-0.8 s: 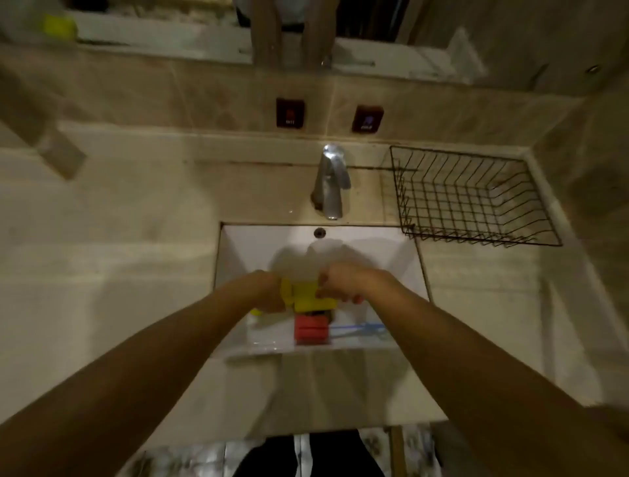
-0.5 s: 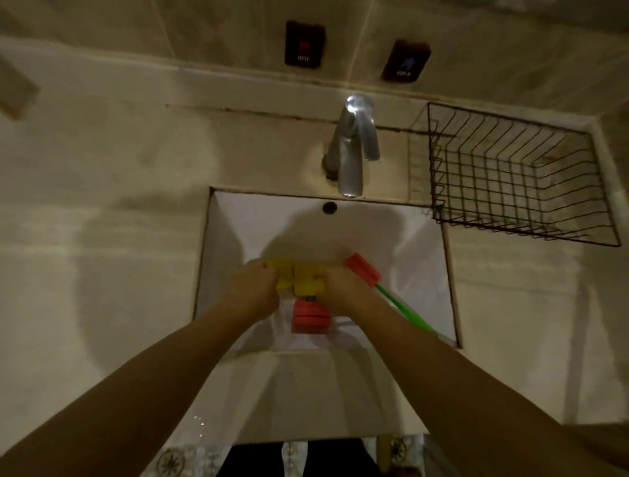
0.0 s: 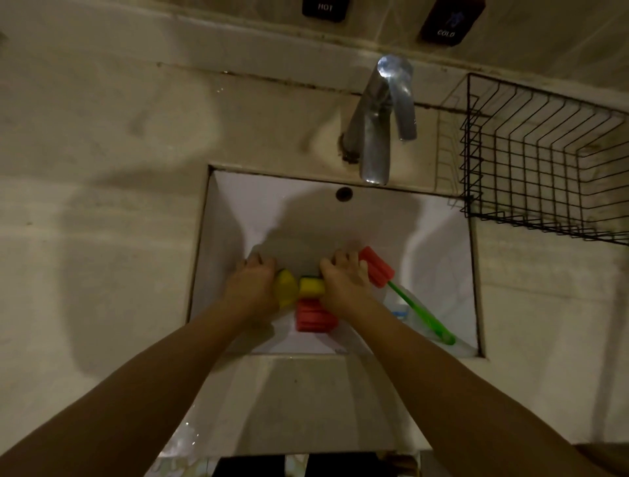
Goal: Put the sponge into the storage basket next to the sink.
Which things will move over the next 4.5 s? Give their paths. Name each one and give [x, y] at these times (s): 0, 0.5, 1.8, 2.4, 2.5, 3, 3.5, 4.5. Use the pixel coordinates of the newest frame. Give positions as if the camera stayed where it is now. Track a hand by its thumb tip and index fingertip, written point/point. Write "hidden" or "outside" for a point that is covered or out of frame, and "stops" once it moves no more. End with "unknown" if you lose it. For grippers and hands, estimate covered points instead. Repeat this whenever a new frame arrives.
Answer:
yellow and green sponge: [285, 288] [289, 316] [557, 197] [528, 155] [519, 148] [517, 139] [498, 153] [498, 153]
yellow and green sponge: [313, 287] [327, 305] [585, 231] [553, 192] [545, 188] [532, 159] [509, 137] [510, 137]
left hand: [275, 296]/[267, 272] [282, 340]/[275, 299] [548, 224]/[566, 156] [511, 180]/[540, 132] [501, 172]/[529, 125] [508, 149]/[520, 118] [479, 159]/[464, 144] [489, 163]/[467, 161]
right hand: [328, 291]/[326, 274] [318, 328]/[330, 295] [609, 266]/[625, 207] [560, 202]/[562, 182] [551, 199]/[551, 174] [539, 162]/[538, 142] [526, 138]/[522, 118] [520, 159]/[527, 131]

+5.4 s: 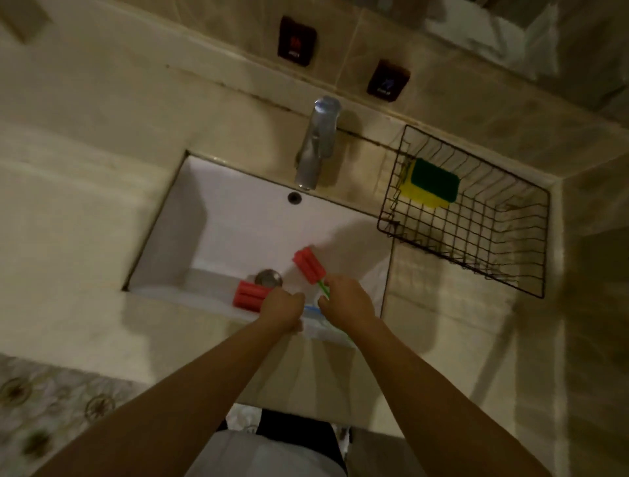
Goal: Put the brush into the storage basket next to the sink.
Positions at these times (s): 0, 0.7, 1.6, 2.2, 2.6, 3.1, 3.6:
red sponge brush with blue handle: [263, 300] [274, 290] [294, 269] [370, 242] [385, 243] [399, 247] [434, 214]
red sponge brush with green handle: [320, 281] [322, 284] [337, 256] [425, 202] [429, 220] [429, 206] hidden
left hand: [300, 297]/[299, 303] [312, 290]/[313, 283] [321, 272]/[322, 277] [410, 251]/[413, 255] [423, 249]/[428, 255] [434, 252]/[440, 257] [443, 244]/[444, 248]
right hand: [321, 295]/[323, 284] [319, 289]/[322, 292] [347, 265]/[336, 256] [443, 212]/[428, 206] [449, 230]/[435, 220] [440, 213]/[437, 213] [451, 217]/[446, 212]

